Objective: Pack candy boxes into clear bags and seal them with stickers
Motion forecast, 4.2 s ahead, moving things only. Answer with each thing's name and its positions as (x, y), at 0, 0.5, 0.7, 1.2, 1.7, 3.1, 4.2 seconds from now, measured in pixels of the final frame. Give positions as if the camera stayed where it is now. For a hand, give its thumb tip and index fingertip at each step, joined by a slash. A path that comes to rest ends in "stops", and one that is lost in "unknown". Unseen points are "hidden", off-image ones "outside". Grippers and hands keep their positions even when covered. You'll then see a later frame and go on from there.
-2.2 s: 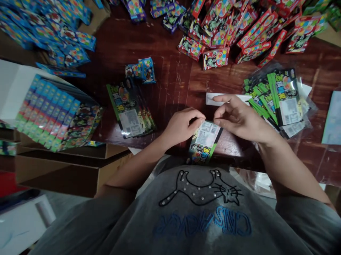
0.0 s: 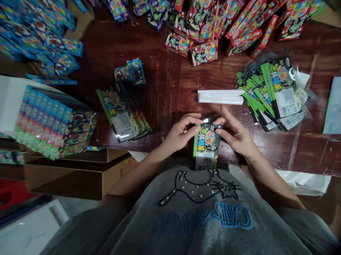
bagged candy pack with green and black card: (207, 145) (208, 146) (209, 145) (207, 149) (185, 151) (127, 139) (3, 133)
white sticker backing sheet: (221, 97) (221, 92) (227, 85) (237, 78) (237, 78) (237, 78) hidden
stack of bagged candy packs: (124, 112) (124, 112) (124, 112) (124, 112) (124, 112) (116, 131) outside
left hand: (200, 129)/(202, 125) (206, 124)/(204, 124) (207, 121)/(205, 123) (206, 131)/(206, 128) (177, 134)/(178, 126) (137, 150)/(88, 134) (19, 166)/(27, 155)
right hand: (217, 133)/(223, 105) (219, 128)/(233, 98) (219, 124)/(237, 93) (218, 135)/(220, 131) (192, 131)/(186, 126) (144, 133)/(95, 108) (1, 122)/outside

